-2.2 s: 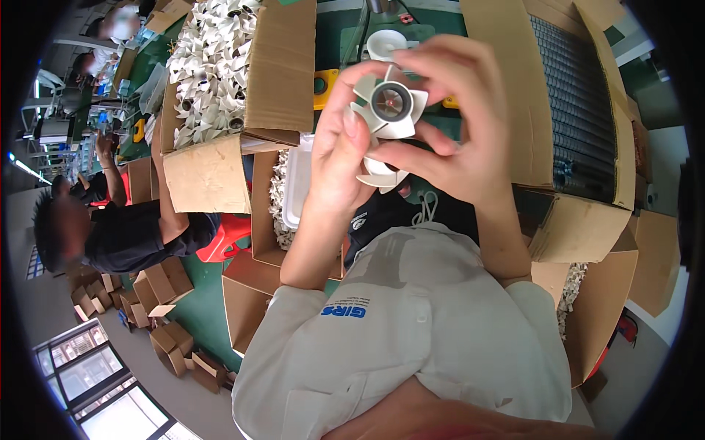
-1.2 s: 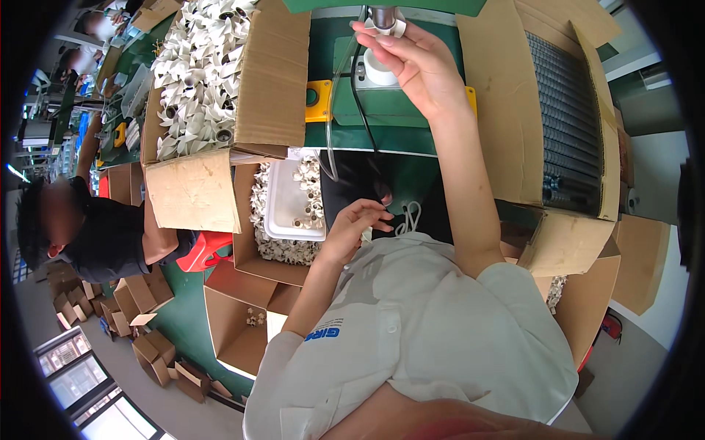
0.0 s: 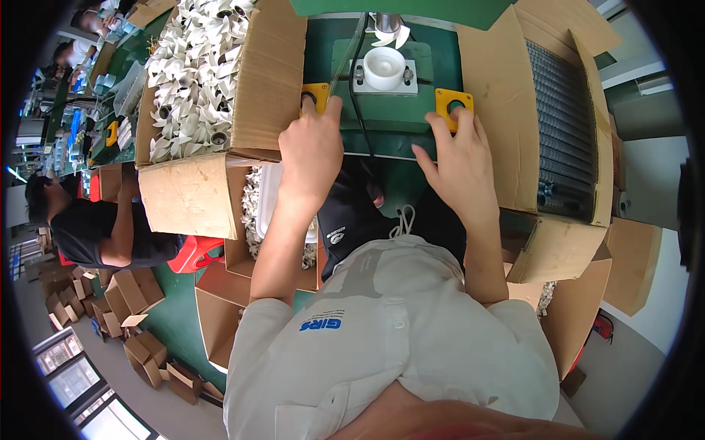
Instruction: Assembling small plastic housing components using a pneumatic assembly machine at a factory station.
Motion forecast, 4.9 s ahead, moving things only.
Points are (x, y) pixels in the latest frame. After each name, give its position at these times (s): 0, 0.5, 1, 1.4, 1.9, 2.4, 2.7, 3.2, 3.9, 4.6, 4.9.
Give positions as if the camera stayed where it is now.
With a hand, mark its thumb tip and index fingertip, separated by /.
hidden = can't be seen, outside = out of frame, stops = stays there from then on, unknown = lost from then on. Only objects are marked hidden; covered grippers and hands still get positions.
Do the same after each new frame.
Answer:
white plastic fan impeller: (389, 35) (389, 35) (389, 92) (354, 184) (335, 264) (365, 284) (382, 239) (386, 190) (201, 351) hidden hidden
white plastic fan impeller: hidden hidden (360, 123) (322, 215) hidden hidden hidden (325, 240) (327, 244) (329, 253) (359, 228)
left hand: (320, 128)/(326, 115) (340, 99)/(331, 79) (409, 113)/(388, 74) (372, 201)/(341, 148) (351, 287)/(328, 245) (370, 337)/(343, 262) (392, 277)/(365, 231) (331, 236)/(326, 217) (307, 245)/(295, 233) (347, 246)/(347, 237) (364, 245)/(366, 236)
right hand: (425, 144)/(434, 120) (416, 139)/(426, 115) (415, 152)/(421, 128) (387, 178)/(383, 166) (393, 221)/(390, 220) (397, 239)/(392, 239) (380, 253)/(368, 255) (380, 199)/(380, 207) (268, 301)/(258, 290) (353, 257)/(333, 211) (363, 241)/(354, 200)

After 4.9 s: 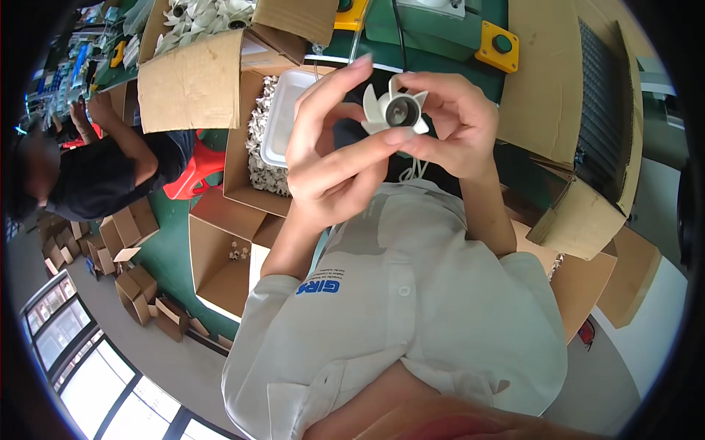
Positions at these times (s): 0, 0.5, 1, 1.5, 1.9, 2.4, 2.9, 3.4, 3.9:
white plastic fan impeller: (399, 112) outside outside stops
left hand: (392, 149)/(406, 123) (365, 159)/(363, 120) (318, 147)/(324, 140) (225, 18)/outside (248, 13)/outside outside outside (357, 34)/(351, 24) (355, 29)/(348, 28)
right hand: (392, 146)/(393, 87) outside outside outside (468, 13)/outside (462, 74)/(469, 49) (463, 78)/(472, 52) (469, 72)/(480, 43) (460, 64)/(470, 34)

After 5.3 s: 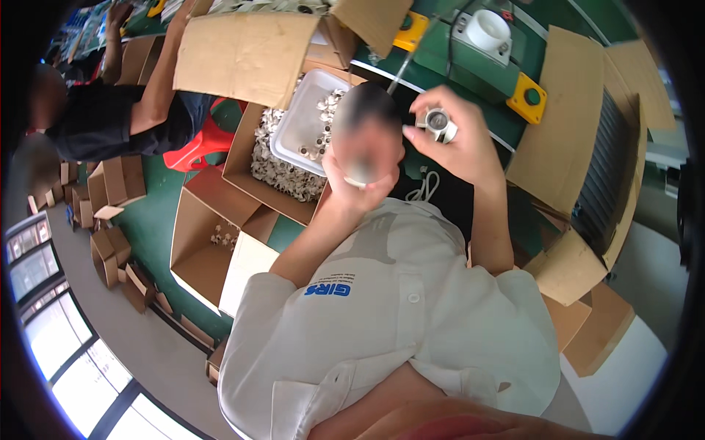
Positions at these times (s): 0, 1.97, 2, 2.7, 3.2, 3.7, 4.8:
white plastic fan impeller: (360, 174) (504, 6) (504, 7) (499, 5) (499, 5) (490, 0) (337, 211)
left hand: (339, 132)/(364, 131) (495, 14)/outside (494, 13)/outside (415, 53)/(403, 41) (418, 46)/(404, 45) (519, 19)/(503, 5) (359, 184)/(380, 165)
right hand: (413, 135)/(418, 111) (497, 7)/outside (498, 8)/outside (492, 113)/(514, 84) (480, 101)/(503, 68) (473, 105)/(494, 74) (502, 125)/(504, 118)

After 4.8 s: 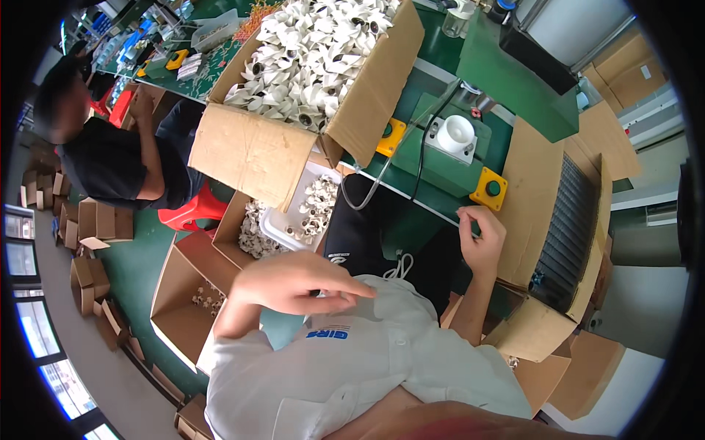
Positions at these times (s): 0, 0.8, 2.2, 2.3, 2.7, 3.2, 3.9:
white plastic fan impeller: hidden hidden (449, 207) (466, 212) (444, 120) (455, 125) (454, 131)
white plastic fan impeller: hidden hidden (488, 227) (485, 229) (474, 242) (478, 234) (476, 212)
left hand: (339, 272)/(357, 258) (303, 102)/(306, 80) (447, 234)/(465, 153) (448, 228)/(470, 151) (444, 118)/(442, 104) (454, 113)/(447, 109) (457, 114)/(449, 101)
right hand: (464, 217)/(465, 211) (448, 242)/(447, 240) (504, 222)/(456, 233) (499, 225)/(452, 235) (481, 241)/(451, 236) (474, 239)/(457, 227) (463, 219)/(464, 208)

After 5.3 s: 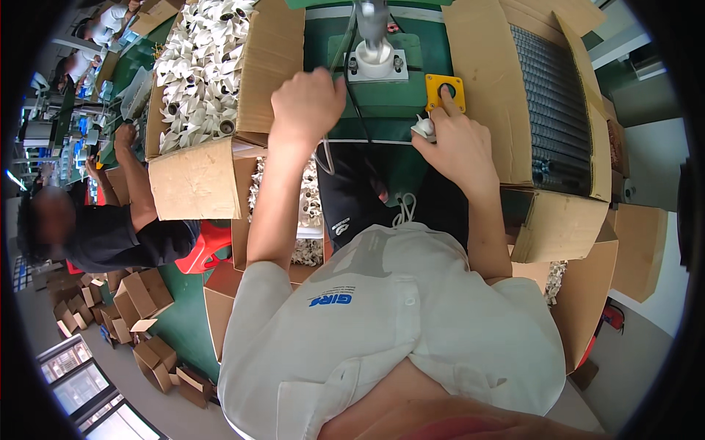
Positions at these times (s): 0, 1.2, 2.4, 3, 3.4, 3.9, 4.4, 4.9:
white plastic fan impeller: (376, 53) (347, 172) hidden hidden hidden hidden hidden hidden
white plastic fan impeller: (424, 129) (404, 51) (381, 46) (372, 48) (378, 49) (367, 55) (375, 52) (377, 51)
left hand: (336, 78)/(317, 86) (369, 167)/(350, 136) (330, 220)/(328, 209) (326, 197)/(327, 188) (363, 130)/(361, 108) (384, 70)/(362, 45) (386, 61)/(370, 40) (380, 65)/(358, 42)
right hand: (424, 132)/(447, 124) (402, 54)/(394, 55) (380, 33)/(379, 20) (374, 33)/(374, 22) (401, 59)/(395, 32) (424, 129)/(424, 100) stops

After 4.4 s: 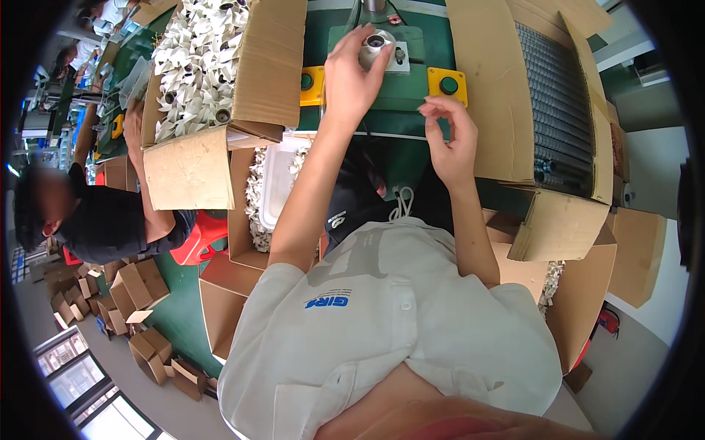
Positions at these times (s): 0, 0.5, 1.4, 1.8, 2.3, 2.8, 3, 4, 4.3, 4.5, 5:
white plastic fan impeller: (376, 44) (377, 43) (377, 43) (397, 73) (444, 213) (409, 181) (427, 178) (267, 259) (232, 308) (256, 245) (273, 253)
left hand: (387, 53)/(371, 33) (380, 58)/(358, 34) (334, 85)/(316, 91) (427, 72)/(400, 58) (482, 237)/(491, 194) (492, 216)/(494, 150) (478, 209)/(473, 142) (267, 259)/(264, 254) (232, 302)/(230, 301) (256, 245)/(252, 243) (281, 252)/(260, 240)
right hand: (427, 124)/(426, 103) (424, 121)/(423, 99) (405, 113)/(408, 80) (408, 146)/(412, 113) (389, 180)/(387, 170) (390, 183)/(393, 179) (389, 177)/(391, 176) (357, 196)/(354, 197) (337, 195)/(334, 196) (338, 197)/(336, 198) (358, 195)/(355, 197)

